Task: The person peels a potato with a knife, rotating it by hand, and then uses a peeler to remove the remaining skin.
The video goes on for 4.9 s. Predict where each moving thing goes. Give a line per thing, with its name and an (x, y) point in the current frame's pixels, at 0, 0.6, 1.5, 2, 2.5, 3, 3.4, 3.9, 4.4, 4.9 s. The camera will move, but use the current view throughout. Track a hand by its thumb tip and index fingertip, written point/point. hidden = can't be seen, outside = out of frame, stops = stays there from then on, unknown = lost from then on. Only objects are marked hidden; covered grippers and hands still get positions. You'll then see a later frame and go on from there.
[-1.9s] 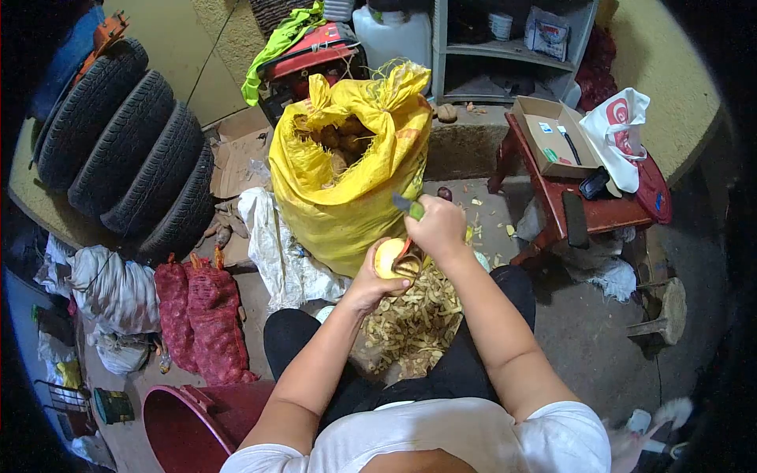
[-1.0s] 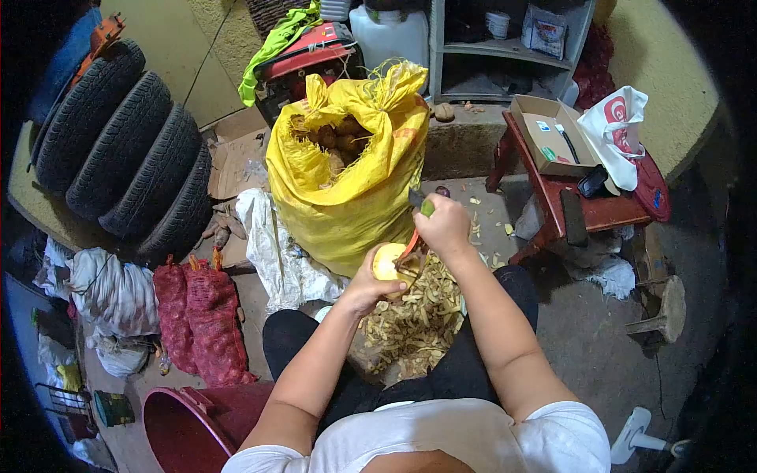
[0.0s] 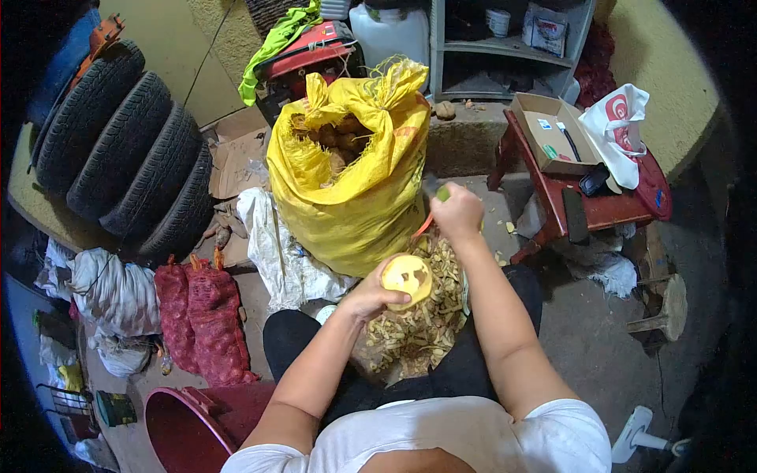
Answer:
large peeled potato: (406, 279) (384, 259) (378, 263) (383, 266) (382, 256) (388, 257) (375, 246) (377, 247) (382, 270) (387, 268)
green-handled knife: (444, 195) (442, 202) (427, 243) (415, 264) (427, 240) (425, 226) (399, 260) (415, 244) (413, 241) (406, 214)
orange peeler: (422, 229) (433, 243) (440, 279) (441, 298) (438, 268) (421, 261) (406, 302) (418, 276) (414, 273) (392, 258)
left hand: (408, 301)/(409, 258) (389, 276)/(377, 236) (377, 280)/(378, 243) (383, 283)/(383, 246) (363, 247)/(384, 244) (363, 245)/(394, 239) (356, 236)/(360, 224) (345, 235)/(372, 228) (363, 256)/(391, 249) (369, 247)/(385, 244)
right hand: (435, 194)/(446, 196) (431, 208)/(437, 205) (420, 253)/(424, 249) (419, 275)/(425, 268) (410, 247)/(412, 250) (407, 227)/(415, 227) (397, 273)/(409, 267) (405, 255)/(406, 261) (399, 247)/(396, 251) (401, 224)/(413, 220)

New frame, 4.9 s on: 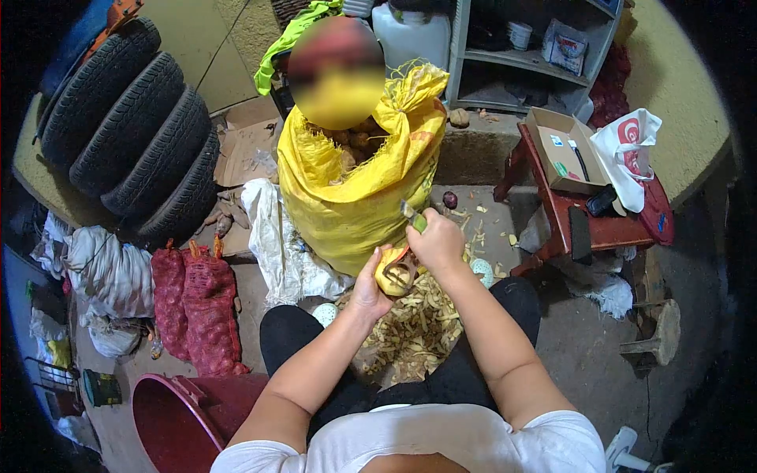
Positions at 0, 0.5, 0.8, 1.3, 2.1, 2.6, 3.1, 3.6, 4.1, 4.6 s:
large peeled potato: (394, 272) (391, 272) (382, 266) (383, 280) (350, 256) (358, 256) (363, 257) (365, 259) (365, 257) (358, 258)
green-handled knife: (418, 220) (431, 215) (457, 203) (427, 234) (440, 253) (416, 258) (418, 258) (427, 244) (425, 264) (433, 234)
orange peeler: (400, 263) (409, 252) (438, 234) (423, 272) (368, 217) (368, 216) (372, 218) (372, 218) (373, 217) (378, 224)
left hand: (377, 249)/(393, 247) (376, 251)/(393, 247) (366, 246)/(383, 243) (374, 259)/(399, 254) (329, 242)/(368, 220) (341, 242)/(371, 219) (348, 244)/(375, 222) (353, 247)/(374, 223) (355, 247)/(374, 223) (333, 239)/(375, 227)
right hand: (412, 229)/(424, 227) (421, 222)/(434, 221) (451, 208)/(462, 208) (421, 242)/(431, 240) (422, 252)/(426, 256) (416, 263)/(425, 263) (421, 263)/(430, 262) (429, 251)/(434, 250) (425, 272)/(431, 266) (437, 238)/(438, 231)

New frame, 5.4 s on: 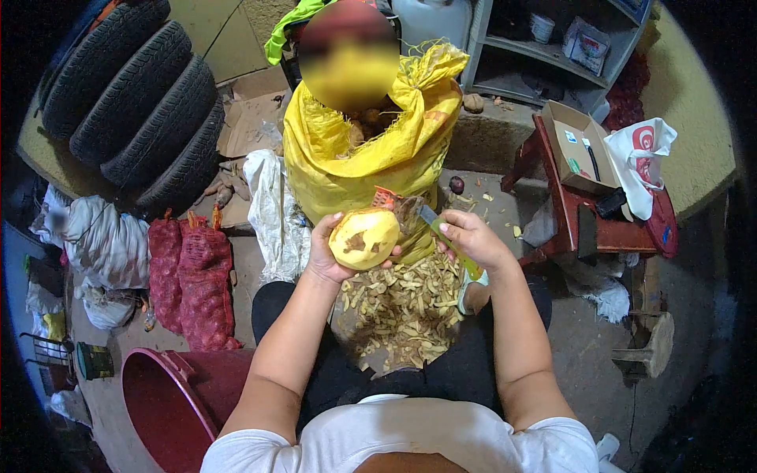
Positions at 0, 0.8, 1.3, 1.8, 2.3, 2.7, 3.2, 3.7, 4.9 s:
large peeled potato: (363, 238) (367, 241) (403, 281) (406, 288) (397, 254) (410, 265) (410, 263) (406, 261) (401, 255)
green-handled knife: (446, 236) (446, 255) (431, 218) (415, 232) (461, 203) (439, 204) (439, 204) (458, 195) (465, 194)
orange peeler: (394, 206) (395, 207) (418, 243) (424, 263) (431, 227) (418, 244) (416, 243) (429, 226) (437, 214)
left hand: (334, 212)/(387, 209) (341, 216)/(391, 212) (409, 272)/(425, 256) (420, 296)/(423, 268) (388, 226)/(413, 233) (395, 236)/(419, 239) (396, 236)/(418, 239) (390, 237)/(416, 239) (386, 235)/(405, 233)
right hand: (438, 224)/(436, 236) (436, 250)/(438, 258) (407, 223)/(424, 227) (394, 248)/(421, 232) (441, 185)/(454, 188) (423, 200)/(440, 197) (425, 201)/(442, 198) (446, 188)/(462, 190) (454, 179)/(470, 184)

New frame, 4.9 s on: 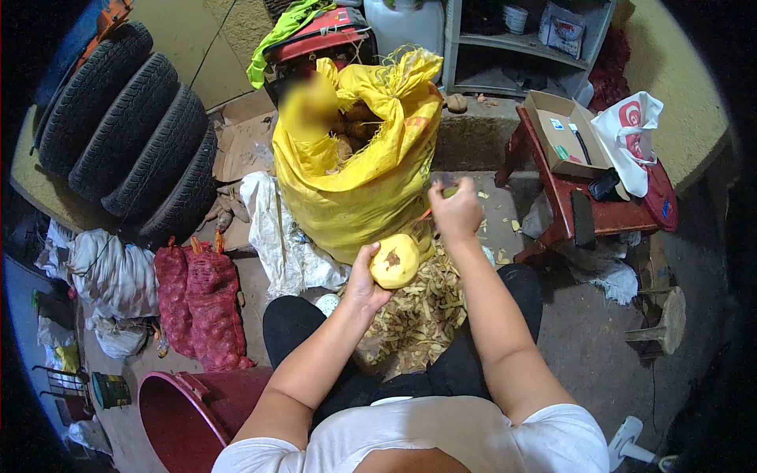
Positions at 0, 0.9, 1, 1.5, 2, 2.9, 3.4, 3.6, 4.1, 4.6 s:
large peeled potato: (394, 261) (400, 270) (402, 272) (388, 258) (382, 248) (390, 251) (395, 254) (392, 248) (397, 250) (382, 243)
green-handled knife: (450, 195) (413, 213) (418, 207) (457, 219) (444, 221) (443, 213) (439, 232) (448, 220) (440, 205) (453, 203)
orange peeler: (425, 218) (400, 252) (404, 245) (432, 210) (413, 209) (405, 209) (406, 227) (416, 214) (414, 227) (436, 223)
left hand: (377, 243)/(396, 239) (385, 241)/(409, 243) (387, 244)/(411, 247) (369, 238)/(393, 236) (365, 239)/(377, 227) (369, 233)/(393, 228) (381, 243)/(396, 234) (389, 254)/(393, 234) (409, 270)/(389, 231) (378, 250)/(371, 226)
right hand: (437, 182)/(454, 184) (396, 212)/(413, 203) (400, 207)/(417, 200) (436, 182)/(448, 190) (417, 190)/(427, 195) (417, 188)/(437, 186) (409, 203)/(423, 206) (421, 191)/(435, 194) (416, 197)/(438, 192) (432, 190)/(445, 191)

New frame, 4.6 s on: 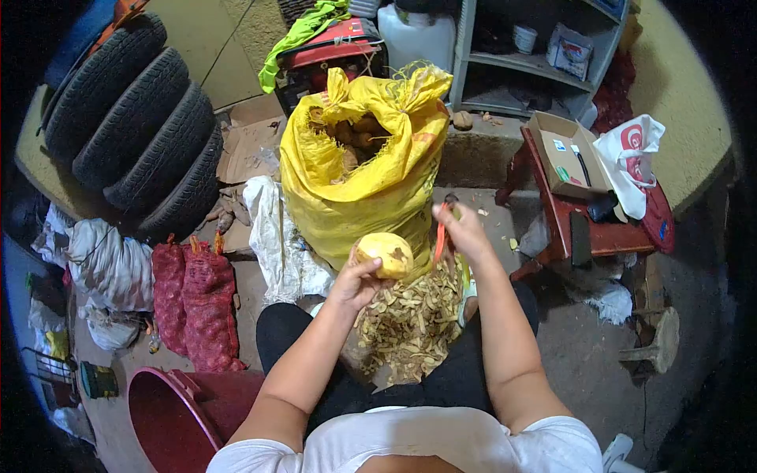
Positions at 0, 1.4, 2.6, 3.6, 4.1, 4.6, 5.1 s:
large peeled potato: (384, 255) (384, 262) (372, 265) (370, 262) (371, 262) (381, 276) (372, 268)
green-handled knife: (455, 220) (531, 314) (410, 279) (399, 280) (397, 281) (465, 236) (397, 280)
orange peeler: (440, 239) (463, 336) stops
left hand: (381, 262)/(374, 238) (353, 249)/(375, 244) (376, 285)/(375, 241) (373, 280)/(375, 242) (374, 282)/(367, 240) (380, 298)/(383, 255) (373, 291)/(371, 246)
right hand: (436, 206)/(448, 207) (542, 275)/(537, 278) (416, 295)/(428, 290) (413, 299)/(428, 291) (409, 299)/(428, 292) (465, 252)/(478, 258) (408, 296)/(426, 292)

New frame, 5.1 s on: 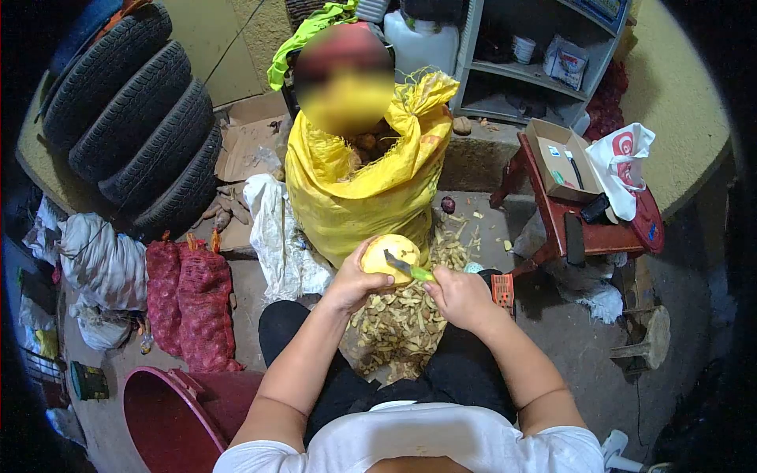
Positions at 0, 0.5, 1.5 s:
large peeled potato: (390, 259) (389, 260) (374, 258)
left hand: (393, 280)/(388, 238) (389, 278)/(390, 240) (369, 263)/(376, 238)

